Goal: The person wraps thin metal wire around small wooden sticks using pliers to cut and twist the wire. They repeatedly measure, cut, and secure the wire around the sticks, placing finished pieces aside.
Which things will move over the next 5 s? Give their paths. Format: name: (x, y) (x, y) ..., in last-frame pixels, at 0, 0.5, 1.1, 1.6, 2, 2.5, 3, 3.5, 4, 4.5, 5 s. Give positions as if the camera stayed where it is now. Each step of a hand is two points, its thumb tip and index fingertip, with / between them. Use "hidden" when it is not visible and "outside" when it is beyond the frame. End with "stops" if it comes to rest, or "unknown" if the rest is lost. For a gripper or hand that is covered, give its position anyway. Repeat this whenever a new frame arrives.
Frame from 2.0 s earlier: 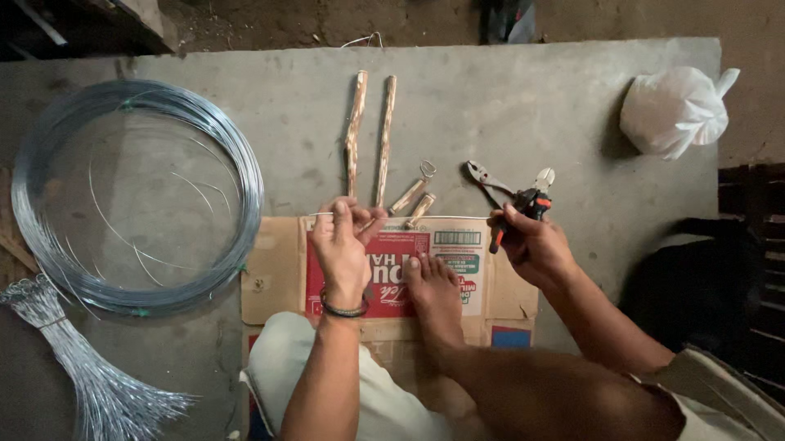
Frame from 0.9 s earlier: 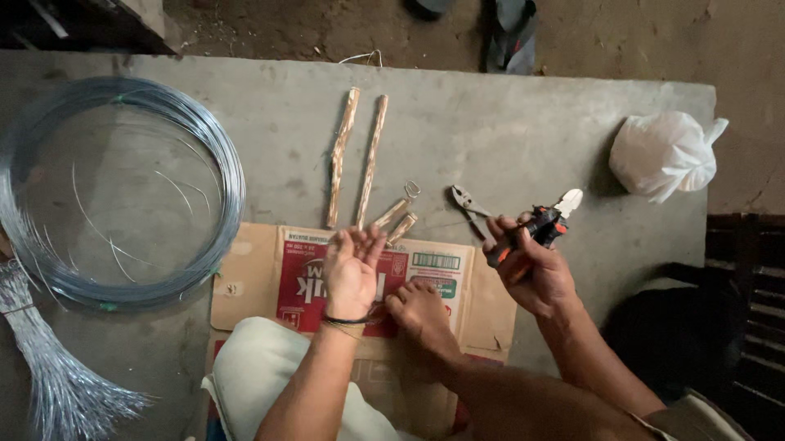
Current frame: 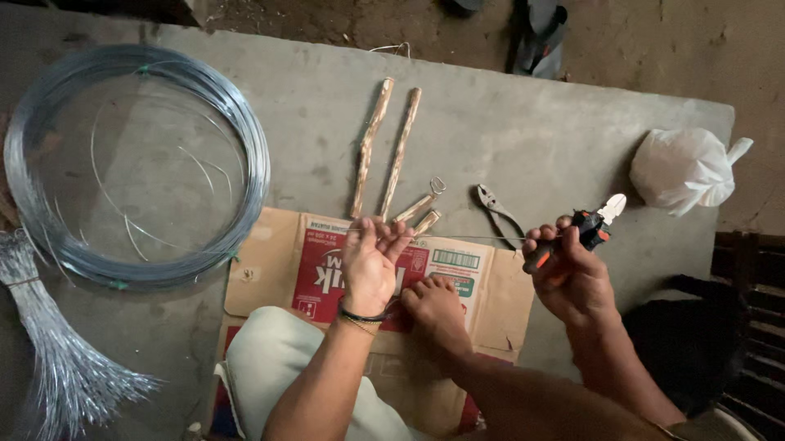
orange and black wire cutters: (584, 228) (586, 232) (563, 224) (532, 216) (546, 232) stops
short piece of thin wire: (448, 236) (460, 224) (386, 215) (421, 246) (456, 256) (475, 269) (468, 262) (459, 263) (458, 261) (456, 262) (473, 249)
left hand: (366, 221)/(377, 224) (368, 222)/(385, 216) (295, 198)/(297, 191) (374, 206)/(376, 196) (427, 227)/(436, 222) (418, 231)/(417, 231) (424, 233)/(421, 228) (433, 236)/(426, 227) (431, 232)/(424, 226) (426, 230)/(417, 222) (409, 209)/(406, 205)
right hand: (575, 231)/(563, 226) (588, 219)/(576, 225) (543, 234)/(550, 230) (525, 230)/(542, 212) (469, 270)/(462, 258) (475, 276)/(464, 260) (478, 271)/(471, 260) (475, 278)/(469, 267) (471, 276)/(466, 267) (466, 276)/(462, 267) (479, 263)/(474, 257)

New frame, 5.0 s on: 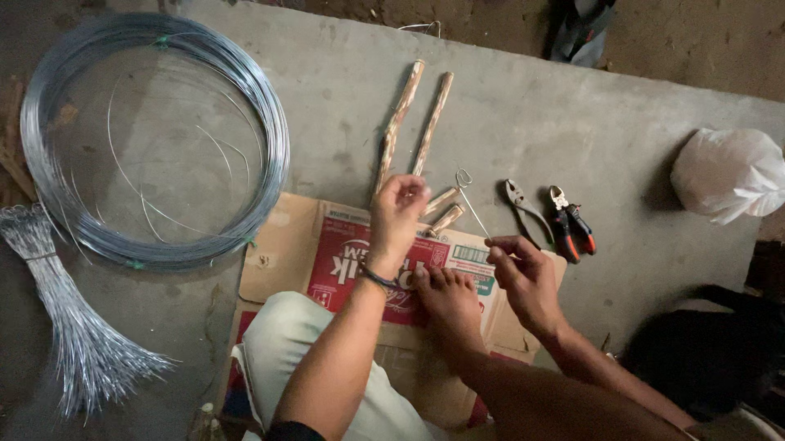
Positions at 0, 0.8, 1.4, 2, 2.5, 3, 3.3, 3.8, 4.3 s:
orange and black wire cutters: (568, 222) (568, 222) (568, 222) (568, 222) (568, 222) (560, 224) (560, 223) (572, 223) (546, 249)
short piece of thin wire: (488, 238) (482, 255) (493, 255) (497, 262) (482, 260) (468, 232) (459, 212) (454, 209) (474, 221)
long straight wooden stick: (430, 132) (425, 146) (518, 229) (498, 236) (514, 260) (493, 266) stops
short plain wooden stick: (445, 220) (445, 220) (461, 227) (469, 230) (464, 217) stops
left hand: (426, 192)/(423, 188) (417, 190)/(408, 159) (466, 258)/(473, 236) (453, 255)/(460, 236) (479, 242)/(488, 235) (416, 190)/(425, 176) (459, 215)/(467, 214) (451, 214)/(454, 211) (469, 226)/(468, 224)
right hand: (494, 252)/(488, 246) (494, 274)/(487, 265) (505, 275)/(498, 265) (506, 278)/(501, 275) (480, 274)/(480, 270) (550, 251)/(575, 217) (550, 245)/(572, 216) (564, 242)/(585, 220) (539, 270)/(525, 264)

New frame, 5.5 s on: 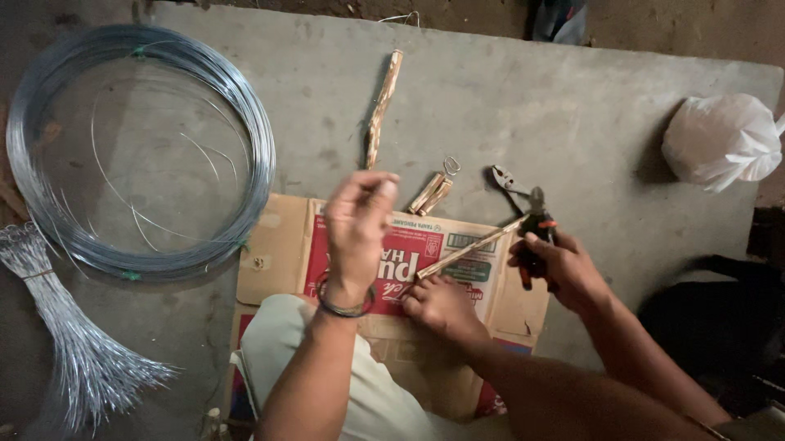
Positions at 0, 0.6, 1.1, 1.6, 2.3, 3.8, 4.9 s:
orange and black wire cutters: (536, 227) (572, 221) (581, 210) (581, 213) (577, 222) stops
short piece of thin wire: hidden (373, 171) (341, 198) (380, 199) (456, 223) stops
left hand: (388, 186)/(393, 183) (371, 174)/(374, 173) (301, 164)/(300, 166) (347, 169)/(346, 169) (436, 197)/(436, 200) (424, 198)/(417, 187) (420, 199)/(415, 188)
right hand: (533, 235)/(521, 241) (557, 230)/(570, 224) (560, 228)/(599, 207) (558, 230)/(599, 210) (493, 266)/(483, 260) (490, 270)/(486, 270) (488, 273)/(483, 272)

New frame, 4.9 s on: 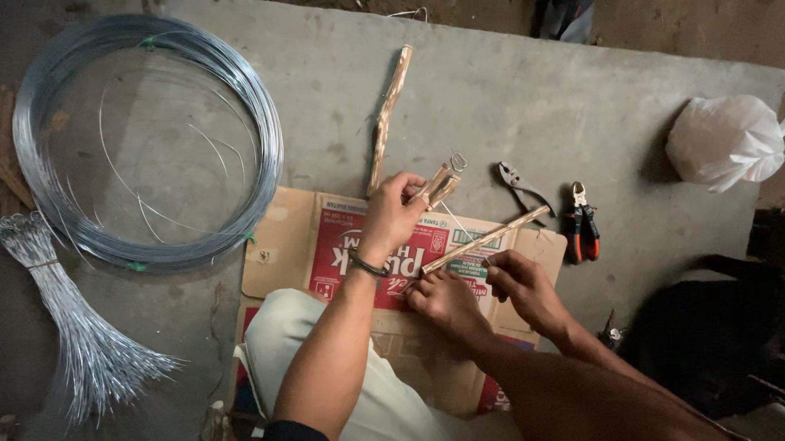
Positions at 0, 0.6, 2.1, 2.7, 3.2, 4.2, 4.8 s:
short piece of thin wire: (460, 227) (460, 236) (454, 242) (454, 245) (451, 246) stops
right hand: (491, 272)/(487, 270) (489, 276)/(485, 277) (486, 280)/(482, 282) (485, 282)/(482, 284) (483, 285)/(480, 287) stops

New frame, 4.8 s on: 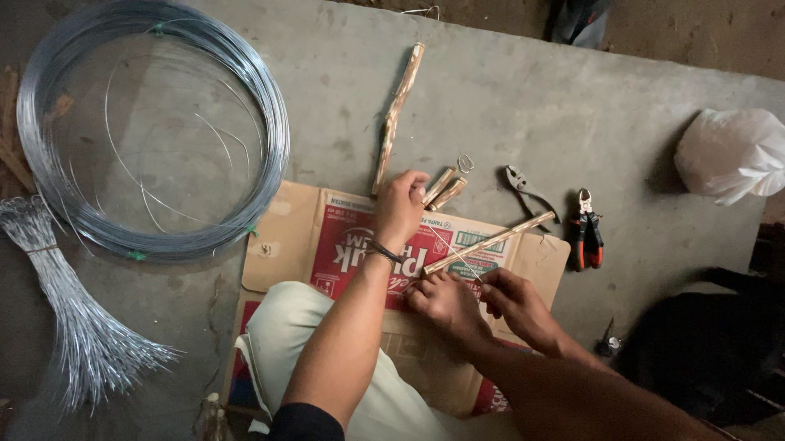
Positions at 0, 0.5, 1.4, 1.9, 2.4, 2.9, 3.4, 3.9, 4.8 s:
short piece of thin wire: (450, 247) (450, 250) (383, 239) (359, 246) (369, 252) (356, 251) (345, 250) hidden hidden
long curved wire strand: (126, 172) (126, 172) (126, 172) (126, 172) (126, 172) (126, 172) (126, 172) (101, 157) (103, 143)
left hand: (422, 189)/(425, 178) (423, 187)/(424, 178) (348, 205)/(348, 195) (326, 244)/(327, 237) (353, 217)/(354, 213) (340, 213)/(342, 210) (242, 210)/(247, 207) (178, 211)/(151, 210) (231, 211)/(194, 194)
right hand: (482, 289)/(480, 293) (482, 292)/(479, 295) (419, 259)/(415, 248) (391, 258)/(384, 244) (390, 262)/(378, 245) (376, 264)/(371, 244) (370, 264)/(365, 249) (383, 281)/(371, 260) (405, 279)/(395, 262)

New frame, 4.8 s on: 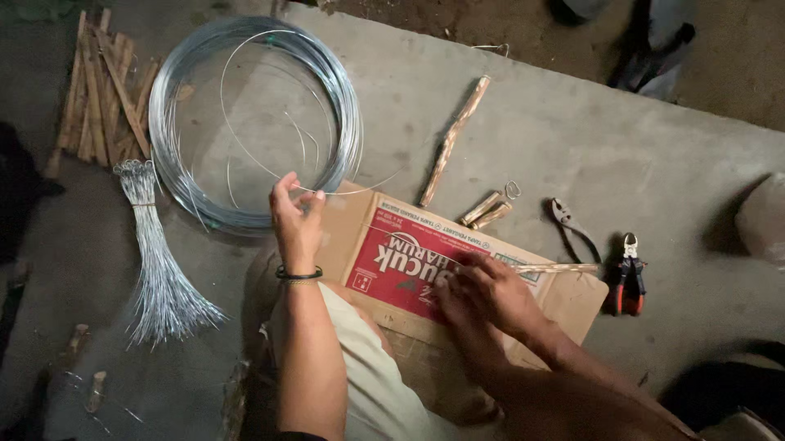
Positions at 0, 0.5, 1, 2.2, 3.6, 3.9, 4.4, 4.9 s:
long curved wire strand: (229, 123) (237, 127) (243, 138) (319, 105) (382, 233) (415, 231) (377, 224) (339, 218)
left hand: (320, 196)/(293, 175) (326, 202)/(294, 170) (329, 208)/(299, 173) (334, 154)/(323, 135) (336, 180)/(304, 133) (331, 179)/(317, 149) (333, 177)/(324, 153) (446, 171)/(436, 171)
right hand: (466, 288)/(459, 269) (438, 248)/(429, 224) (382, 191)/(374, 170) (453, 276)/(450, 270) outside (600, 151)/(609, 144) (452, 298)/(444, 281) (487, 308)/(477, 290)

